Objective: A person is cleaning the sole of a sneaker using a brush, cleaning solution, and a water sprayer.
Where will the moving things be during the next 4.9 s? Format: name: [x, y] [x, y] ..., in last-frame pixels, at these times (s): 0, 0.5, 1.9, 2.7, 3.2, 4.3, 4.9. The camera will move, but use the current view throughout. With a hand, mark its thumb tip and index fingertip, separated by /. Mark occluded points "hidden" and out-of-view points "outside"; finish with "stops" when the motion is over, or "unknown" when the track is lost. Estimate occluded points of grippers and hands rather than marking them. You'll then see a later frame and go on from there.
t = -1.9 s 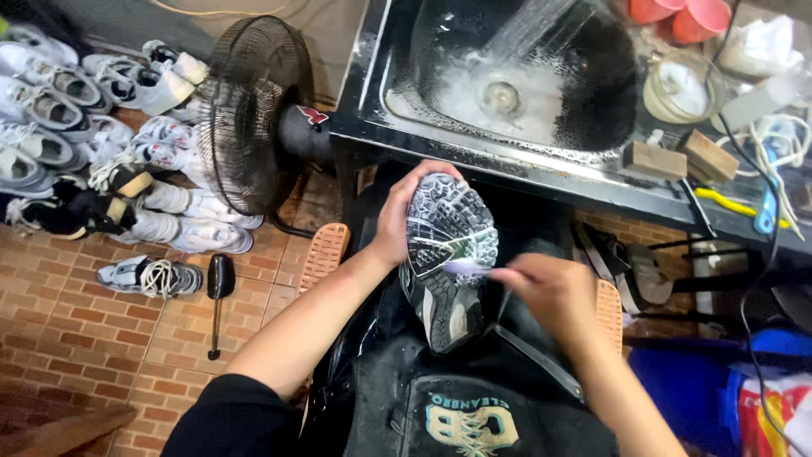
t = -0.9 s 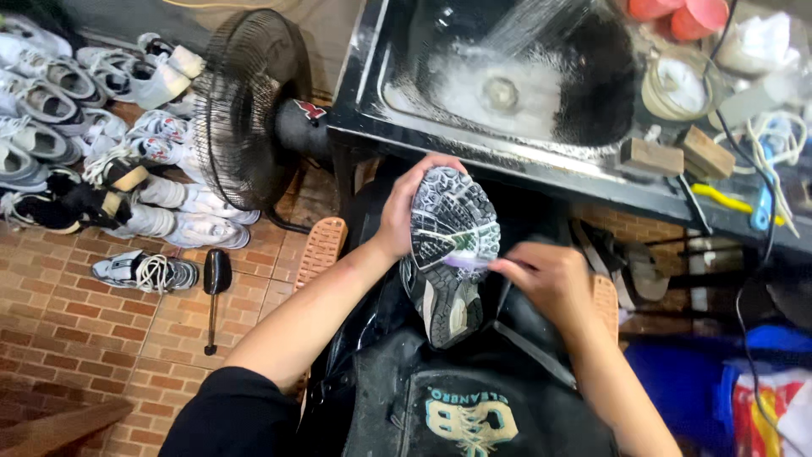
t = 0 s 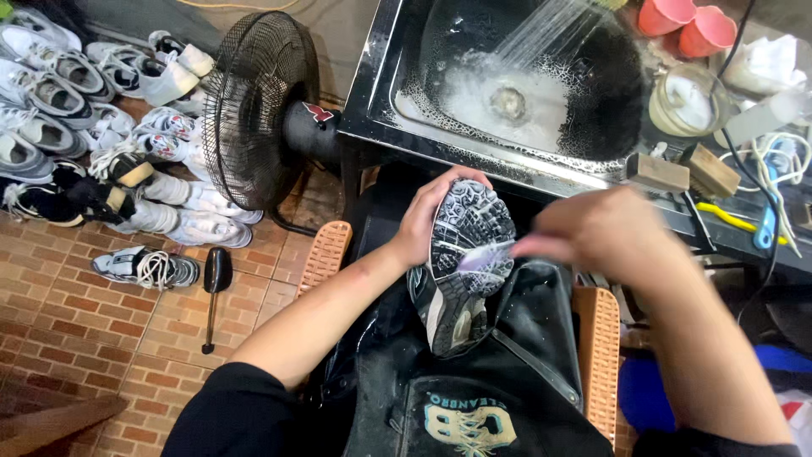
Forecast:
purple toothbrush: [502, 250] [492, 262] [477, 287] [481, 303] [498, 289] [494, 280] [498, 299]
left hand: [444, 182]/[487, 184] [425, 180]/[464, 177] [428, 181]/[467, 179] [429, 181]/[475, 181] [428, 183]/[473, 181] [426, 181]/[470, 180] [438, 183]/[483, 184]
right hand: [518, 250]/[562, 247] [501, 264]/[530, 264] [489, 294]/[506, 291] [496, 301]/[515, 301] [509, 291]/[529, 289] [507, 281]/[536, 282] [515, 294]/[541, 293]

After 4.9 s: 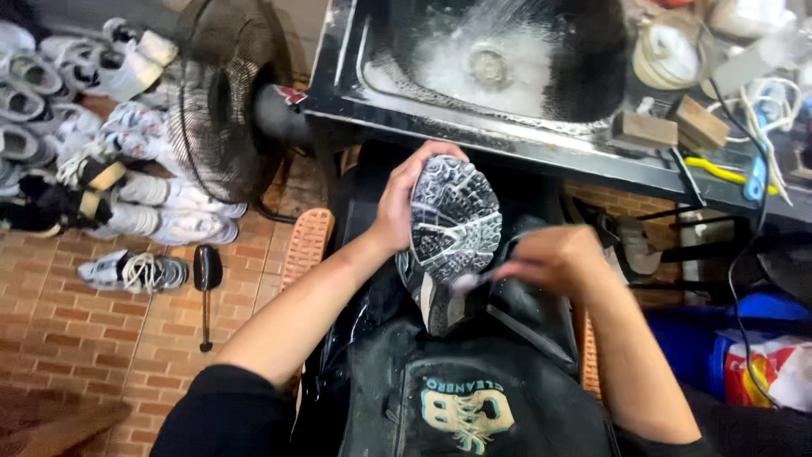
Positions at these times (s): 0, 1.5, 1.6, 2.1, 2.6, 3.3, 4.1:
purple toothbrush: [486, 277] [474, 256] [505, 248] [492, 249] [488, 250] [489, 221] [500, 210]
left hand: [412, 161]/[461, 158] [404, 163]/[449, 155] [395, 162]/[441, 153] [409, 158]/[455, 154] [406, 159]/[452, 155] [397, 162]/[447, 156] [403, 165]/[454, 159]
right hand: [503, 271]/[529, 268] [489, 254]/[508, 254] [510, 251]/[529, 252] [506, 252]/[524, 256] [504, 254]/[521, 257] [504, 231]/[522, 245] [511, 225]/[534, 245]

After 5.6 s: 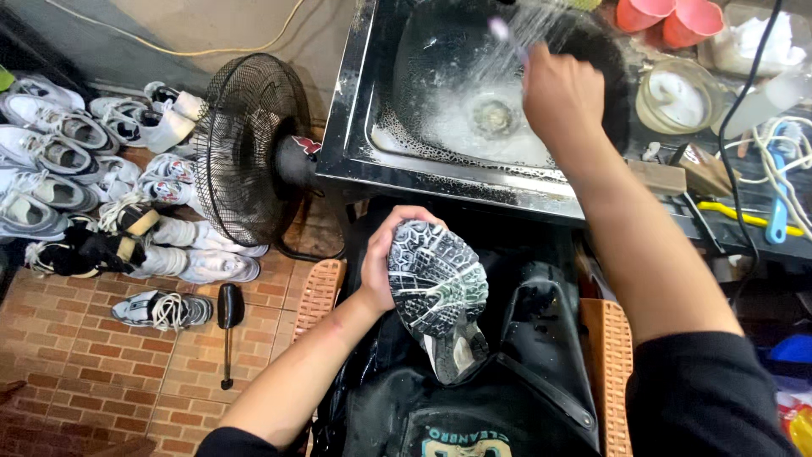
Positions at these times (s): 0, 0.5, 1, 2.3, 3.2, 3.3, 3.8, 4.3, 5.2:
black-soled sneaker: [440, 298] [429, 307] [427, 307] [459, 278] [453, 297] [454, 296] [452, 296] [463, 304] [453, 306]
purple toothbrush: [515, 47] hidden hidden [642, 88] [709, 85] [716, 84] [495, 254] [471, 295] [495, 314]
left hand: [389, 233]/[432, 224] [379, 235]/[432, 226] [379, 237]/[432, 225] [409, 238]/[439, 206] [393, 241]/[420, 208] [393, 241]/[418, 210] [391, 243]/[416, 215] [404, 248]/[438, 222] [391, 258]/[417, 222]

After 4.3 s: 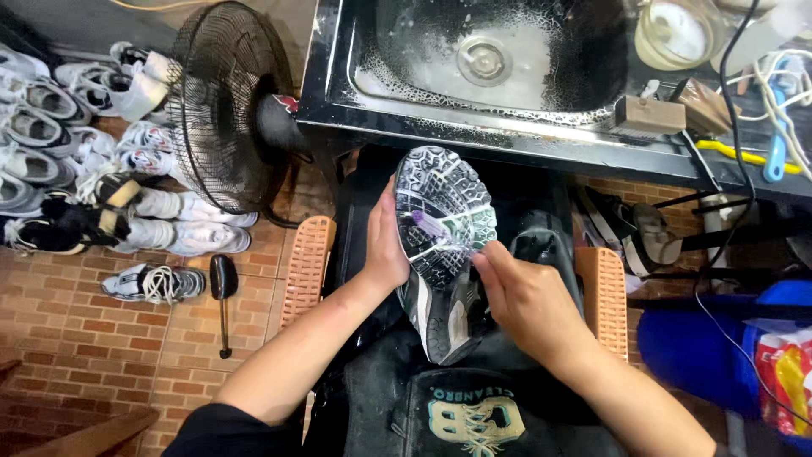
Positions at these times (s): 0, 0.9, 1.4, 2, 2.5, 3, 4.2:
black-soled sneaker: [445, 250] [436, 253] [447, 250] [443, 253] [444, 251] [445, 252] [427, 248]
purple toothbrush: [454, 242] [479, 260] [462, 242] [486, 253] [466, 273] [491, 261] [476, 285]
left hand: [382, 194]/[418, 168] [369, 205]/[396, 169] [387, 203]/[415, 172] [378, 202]/[408, 175] [380, 198]/[409, 172] [382, 202]/[406, 179] [357, 203]/[380, 194]
right hand: [482, 270]/[489, 274] [503, 286]/[519, 297] [495, 272]/[507, 284] [511, 276]/[521, 297] [497, 268]/[516, 285] [511, 261]/[544, 269] [507, 272]/[531, 272]

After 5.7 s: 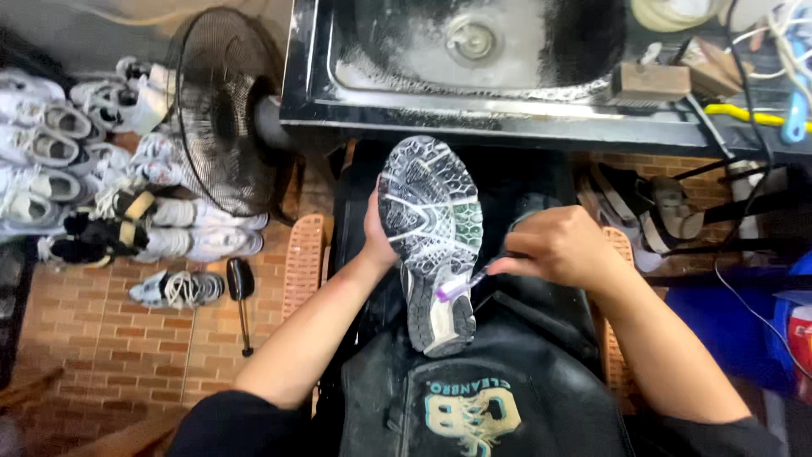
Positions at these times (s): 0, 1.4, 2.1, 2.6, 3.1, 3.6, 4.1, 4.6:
black-soled sneaker: [433, 244] [452, 237] [453, 235] [449, 236] [446, 238] [442, 238] [445, 238] [460, 232]
purple toothbrush: [473, 281] [459, 285] [449, 285] [449, 251] [483, 230] [492, 252] [509, 248] [458, 318]
left hand: [370, 188]/[390, 182] [407, 203]/[401, 175] [405, 187]/[418, 160] [385, 183]/[417, 166] [383, 181]/[413, 165] [375, 191]/[406, 177] [378, 192]/[405, 174] [400, 190]/[420, 174]
right hand: [499, 257]/[533, 251] [485, 274]/[530, 275] [475, 280]/[527, 275] [477, 245]/[524, 257] [505, 230]/[548, 238] [514, 247]/[547, 257] [520, 253]/[559, 256] [476, 306]/[522, 293]

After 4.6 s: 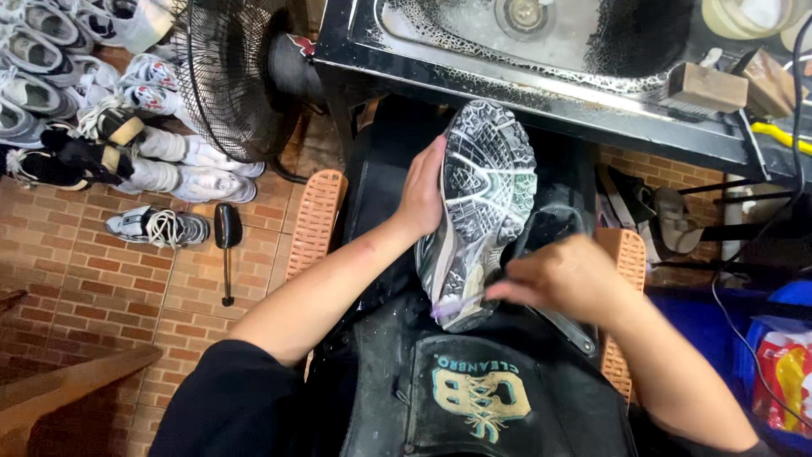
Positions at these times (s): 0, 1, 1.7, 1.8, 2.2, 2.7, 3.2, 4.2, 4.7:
purple toothbrush: [472, 301] [480, 290] [480, 297] [497, 263] [478, 296] [488, 293] [474, 280] [483, 274] [483, 290]
right hand: [494, 291]/[542, 284] [499, 283]/[547, 284] [502, 292]/[545, 287] [515, 273]/[558, 272] [501, 291]/[544, 287] [508, 292]/[550, 290] [496, 279]/[545, 279] [504, 277]/[551, 277] [502, 287]/[549, 285]

